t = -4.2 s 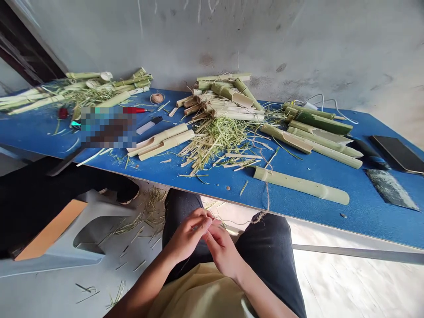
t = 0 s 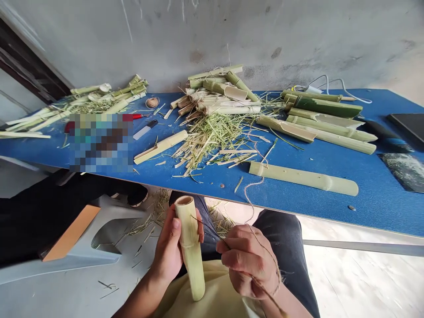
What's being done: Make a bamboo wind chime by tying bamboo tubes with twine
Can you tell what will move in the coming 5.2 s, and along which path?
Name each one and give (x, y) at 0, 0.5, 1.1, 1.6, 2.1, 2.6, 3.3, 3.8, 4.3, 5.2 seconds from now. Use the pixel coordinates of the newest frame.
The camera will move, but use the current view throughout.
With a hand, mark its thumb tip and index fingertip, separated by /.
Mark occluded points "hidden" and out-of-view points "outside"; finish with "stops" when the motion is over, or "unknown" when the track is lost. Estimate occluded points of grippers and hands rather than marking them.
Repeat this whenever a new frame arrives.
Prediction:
short bamboo tube with slanted end: (191, 246) (184, 258) (185, 255) (185, 232) (187, 213) (187, 212) (179, 212) (170, 217) (182, 218) (186, 211)
piece of jute twine: (260, 238) (264, 251) (256, 245) (260, 221) (243, 209) (238, 213) (242, 202) (248, 204) (258, 203) (252, 201)
thin wire needle: (208, 229) (212, 230) (210, 224) (210, 211) (197, 206) (201, 207) (207, 209) (192, 216) (198, 213) (216, 204)
left hand: (180, 217)/(191, 209) (190, 212)/(201, 218) (188, 208)/(198, 217) (178, 214)/(184, 205) (183, 212)/(189, 200) (183, 214)/(186, 201) (187, 225)/(177, 198) (176, 230)/(167, 201) (185, 232)/(182, 206) (192, 225)/(188, 199)
right hand: (236, 262)/(217, 261) (223, 266)/(214, 264) (219, 251)/(213, 255) (234, 216)/(221, 215) (197, 211)/(196, 219) (195, 208)/(200, 219) (211, 196)/(215, 215) (205, 216)/(202, 223) (209, 210)/(208, 219) (220, 197)/(225, 214)

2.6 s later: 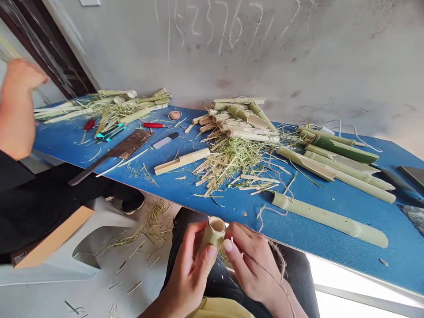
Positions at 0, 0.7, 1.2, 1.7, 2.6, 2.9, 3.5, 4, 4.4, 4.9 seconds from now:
short bamboo tube with slanted end: (212, 240) (218, 245) (210, 250) (218, 251) (223, 243) (220, 240) (223, 242) (226, 240) (213, 232) (212, 236)
piece of jute twine: (278, 254) (287, 244) (305, 251) (314, 252) (295, 243) (292, 248) (286, 244) (263, 234) (250, 229) (244, 229)
thin wire needle: (233, 239) (242, 243) (232, 251) (238, 249) (249, 238) (241, 234) (242, 240) (208, 234) (184, 230) (185, 216)
left hand: (210, 243)/(209, 226) (226, 262)/(217, 228) (216, 267)/(209, 231) (222, 269)/(219, 237) (230, 262)/(226, 230) (229, 256)/(221, 227) (232, 258)/(225, 229) (233, 258)/(227, 229) (214, 238)/(211, 217) (194, 218)/(201, 219)
right hand: (228, 239)/(229, 253) (250, 230)/(249, 251) (248, 255)/(246, 264) (250, 248)/(250, 259) (258, 232)/(257, 251) (256, 230)/(250, 248) (250, 233)/(246, 251) unknown

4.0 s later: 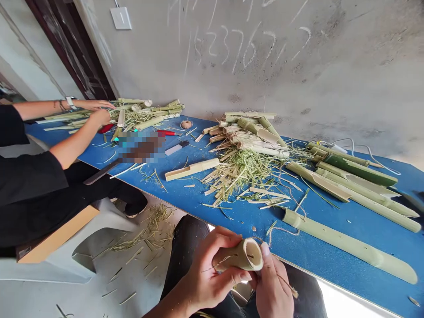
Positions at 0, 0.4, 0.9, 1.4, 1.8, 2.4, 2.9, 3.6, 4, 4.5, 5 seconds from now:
short bamboo tube with slanted end: (237, 257) (222, 246) (221, 250) (232, 263) (247, 272) (252, 266) (254, 275) (225, 266) (224, 261) (237, 267) (231, 261)
piece of jute twine: (276, 255) (261, 247) (256, 247) (262, 244) (280, 238) (276, 230) (268, 237) (253, 233) (264, 240) (271, 240) (264, 230)
thin wire needle: (217, 248) (193, 241) (194, 227) (183, 216) (168, 206) hidden hidden hidden hidden hidden hidden
left hand: (245, 277)/(238, 244) (224, 253)/(221, 230) (204, 229)/(210, 231) (182, 211)/(185, 214) (165, 199)/(170, 202) (197, 144)/(190, 155) (229, 267)/(235, 244) (220, 246)/(234, 247) (219, 247)/(231, 246) (227, 242)/(237, 241) (236, 252)/(247, 242)

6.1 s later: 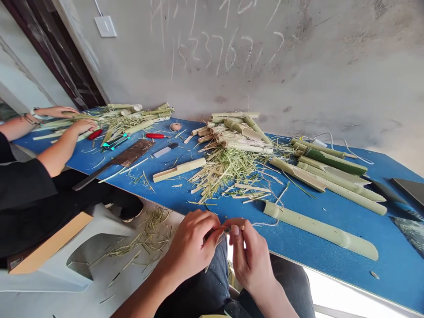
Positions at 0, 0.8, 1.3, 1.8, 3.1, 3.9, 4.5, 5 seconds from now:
short bamboo tube with slanted end: (209, 247) (209, 241) (212, 244) (209, 247) (213, 254) (214, 256) (222, 260) (210, 250)
piece of jute twine: (248, 224) (258, 227) (223, 235) (219, 238) (220, 246) (227, 241) (243, 258) (243, 243)
left hand: (220, 227)/(219, 237) (214, 230)/(216, 239) (209, 231)/(215, 233) (197, 232)/(207, 239) (206, 233)/(192, 251) (206, 235)/(212, 249) (210, 240)/(216, 256) (204, 234)/(208, 251)
right hand: (232, 227)/(224, 230) (220, 229)/(216, 234) (222, 228)/(218, 240) (220, 233)/(222, 248) (223, 240)/(228, 259) (223, 240)/(230, 259) (242, 261)/(246, 271) unknown

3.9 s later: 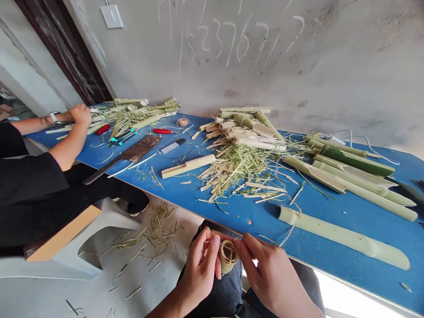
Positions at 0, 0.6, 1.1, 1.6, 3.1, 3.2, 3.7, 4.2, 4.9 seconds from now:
short bamboo tube with slanted end: (227, 257) (234, 261) (221, 250) (224, 251) (222, 254) (220, 255) (223, 262) (224, 261) (225, 258)
piece of jute twine: (240, 242) (261, 262) (257, 244) (261, 247) (269, 241) (266, 240) (259, 251) (260, 252) (248, 232)
left hand: (218, 236)/(223, 249) (222, 241)/(228, 256) (216, 234)/(218, 251) (214, 234)/(219, 248) (233, 221)/(235, 245) (232, 223)/(234, 249) (227, 219)/(232, 250) (242, 259)/(232, 275) (239, 235)/(237, 249)
right hand: (236, 241)/(243, 261) (268, 270)/(269, 279) unknown

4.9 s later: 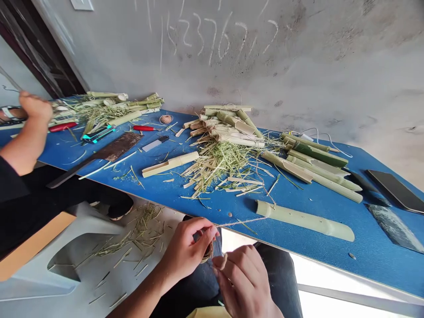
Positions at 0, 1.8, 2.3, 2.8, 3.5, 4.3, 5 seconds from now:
short bamboo tube with slanted end: (207, 252) (217, 260) (216, 264) (217, 259) (219, 251) (219, 249) (219, 247)
piece of jute twine: (229, 224) (225, 224) (224, 226) (221, 226) (223, 235) (218, 228) (219, 229)
left hand: (220, 228)/(218, 242) (221, 230)/(224, 241) (217, 226)/(219, 243) (213, 225)/(216, 240) (216, 236)/(219, 244) (213, 235)/(219, 237) (211, 233)/(215, 234)
right hand: (220, 262)/(213, 262) (217, 285)/(207, 277) unknown

